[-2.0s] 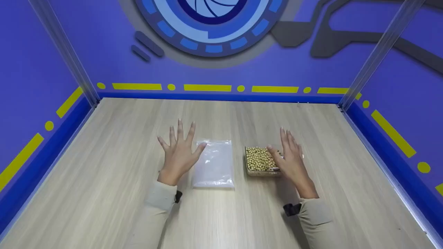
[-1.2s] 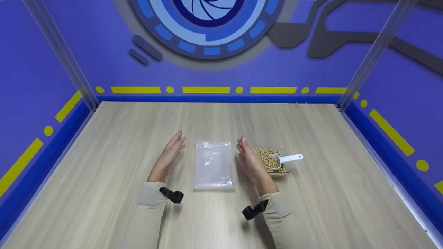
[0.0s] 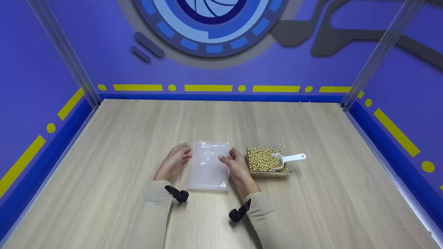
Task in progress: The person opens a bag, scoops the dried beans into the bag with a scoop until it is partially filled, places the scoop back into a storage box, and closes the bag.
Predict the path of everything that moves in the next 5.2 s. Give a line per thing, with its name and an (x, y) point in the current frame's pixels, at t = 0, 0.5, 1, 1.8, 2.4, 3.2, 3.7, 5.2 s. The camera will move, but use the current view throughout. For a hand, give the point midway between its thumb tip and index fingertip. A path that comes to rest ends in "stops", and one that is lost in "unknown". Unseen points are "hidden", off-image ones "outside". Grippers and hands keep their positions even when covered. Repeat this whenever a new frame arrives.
left hand: (192, 149) (194, 148) (198, 147) (204, 137) (211, 140) (218, 142) (220, 143) (228, 155)

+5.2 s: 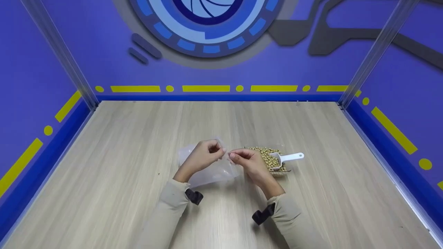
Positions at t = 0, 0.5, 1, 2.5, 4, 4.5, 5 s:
clear plastic zip bag: (210, 168) (211, 170) (209, 166) (211, 169) (215, 163) (217, 159) (219, 160)
left hand: (226, 155) (227, 157) (227, 157) (227, 159) (222, 165) (219, 168) (220, 162)
right hand: (232, 157) (231, 158) (231, 156) (232, 157) (244, 148) stops

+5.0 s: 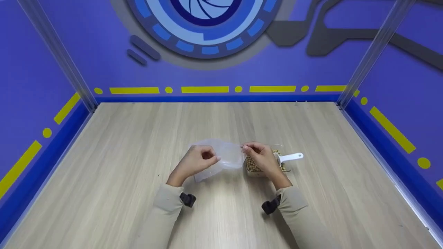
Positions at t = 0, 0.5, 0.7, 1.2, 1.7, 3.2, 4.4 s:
clear plastic zip bag: (218, 160) (219, 161) (219, 162) (218, 168) (218, 171) stops
left hand: (219, 163) (221, 149) (222, 148) (228, 151) (228, 157) stops
right hand: (245, 150) (243, 151) (242, 152) (239, 152) (239, 151) (276, 154) (281, 165)

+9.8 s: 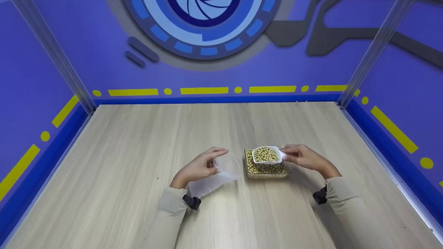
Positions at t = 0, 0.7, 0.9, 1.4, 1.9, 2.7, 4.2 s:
white plastic scoop: (268, 155) (252, 157) (248, 158) stops
right hand: (281, 159) (266, 159) (262, 160) stops

